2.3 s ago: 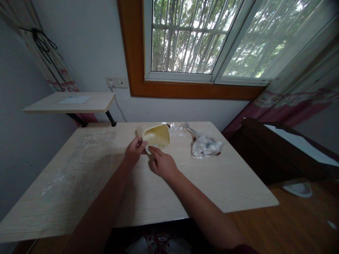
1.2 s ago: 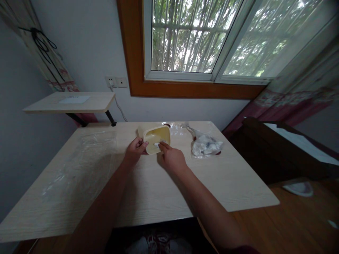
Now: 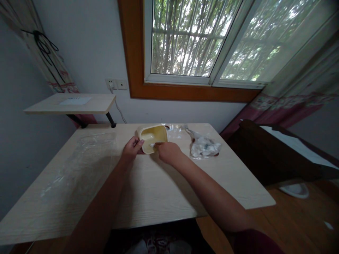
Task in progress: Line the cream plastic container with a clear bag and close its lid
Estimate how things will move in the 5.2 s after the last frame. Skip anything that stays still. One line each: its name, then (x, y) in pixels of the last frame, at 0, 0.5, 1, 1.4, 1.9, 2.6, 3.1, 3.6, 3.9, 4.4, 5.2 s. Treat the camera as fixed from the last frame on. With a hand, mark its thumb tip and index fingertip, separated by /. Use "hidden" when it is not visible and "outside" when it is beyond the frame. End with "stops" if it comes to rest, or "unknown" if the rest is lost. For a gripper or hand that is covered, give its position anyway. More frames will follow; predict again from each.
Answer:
small white wipe: (153, 145) (145, 148) hidden hidden hidden hidden hidden (146, 149) (148, 149) (155, 145) (154, 147)
right hand: (160, 150)/(157, 149) (153, 151)/(150, 151) unknown

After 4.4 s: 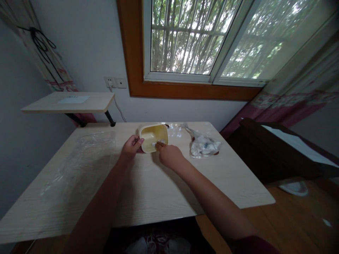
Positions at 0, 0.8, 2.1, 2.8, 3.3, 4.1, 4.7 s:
small white wipe: (155, 144) (153, 146) (159, 145) (155, 145) (149, 148) (157, 146) (160, 139)
left hand: (145, 139)/(140, 142) (146, 140)/(141, 143) (147, 141)/(142, 144) (147, 142)/(143, 145) (148, 142)/(144, 146) (135, 136)/(139, 142) (143, 140)/(140, 143)
right hand: (161, 152)/(157, 147) (161, 156)/(154, 147) (166, 156)/(160, 146) (163, 156)/(157, 147) (154, 160)/(150, 149) (160, 152)/(157, 150) (163, 149)/(158, 145)

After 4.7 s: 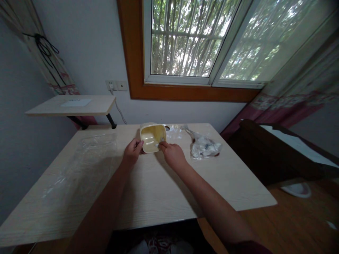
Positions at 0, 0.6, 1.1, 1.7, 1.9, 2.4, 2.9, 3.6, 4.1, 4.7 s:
small white wipe: (161, 141) (151, 147) (148, 149) (156, 145) (150, 146) (158, 145) (160, 143) (158, 144) (150, 148) (152, 147)
right hand: (164, 150)/(159, 147) (157, 156)/(152, 147) (154, 160)/(149, 149) (158, 158)/(156, 147) (153, 160)/(150, 148) (160, 155)/(157, 147) (163, 153)/(159, 146) (162, 155)/(158, 147) (154, 159)/(150, 148) (158, 157)/(154, 148)

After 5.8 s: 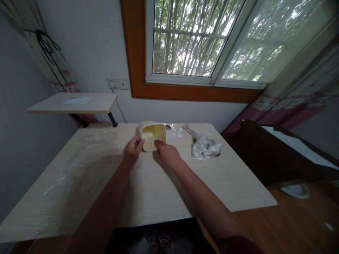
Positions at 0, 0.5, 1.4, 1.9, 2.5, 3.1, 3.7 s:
small white wipe: (157, 140) (152, 144) (153, 144) (154, 144) (146, 145) stops
right hand: (159, 152)/(155, 143) (157, 155)/(151, 144) (160, 154)/(153, 145) (161, 150)/(155, 146) (156, 153)/(148, 146) (153, 150)/(150, 149) (151, 150)/(149, 150)

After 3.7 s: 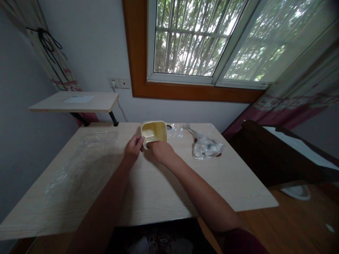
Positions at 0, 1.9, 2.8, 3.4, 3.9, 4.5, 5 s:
small white wipe: (145, 145) hidden (148, 139) (149, 143) (161, 143) (162, 143) (154, 144)

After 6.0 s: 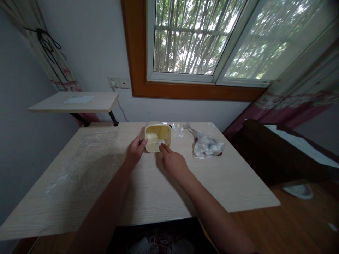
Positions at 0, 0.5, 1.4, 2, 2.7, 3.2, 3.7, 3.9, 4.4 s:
small white wipe: (161, 143) (154, 144) (162, 145) (152, 146) (153, 146) (159, 145) (150, 146) (156, 144) (149, 147)
right hand: (165, 158)/(160, 146) (159, 160)/(155, 148) (167, 158)/(161, 149) (156, 161)/(151, 149) (157, 160)/(154, 148) (159, 158)/(159, 147) (152, 162)/(151, 148) (159, 160)/(158, 147) (152, 163)/(151, 148)

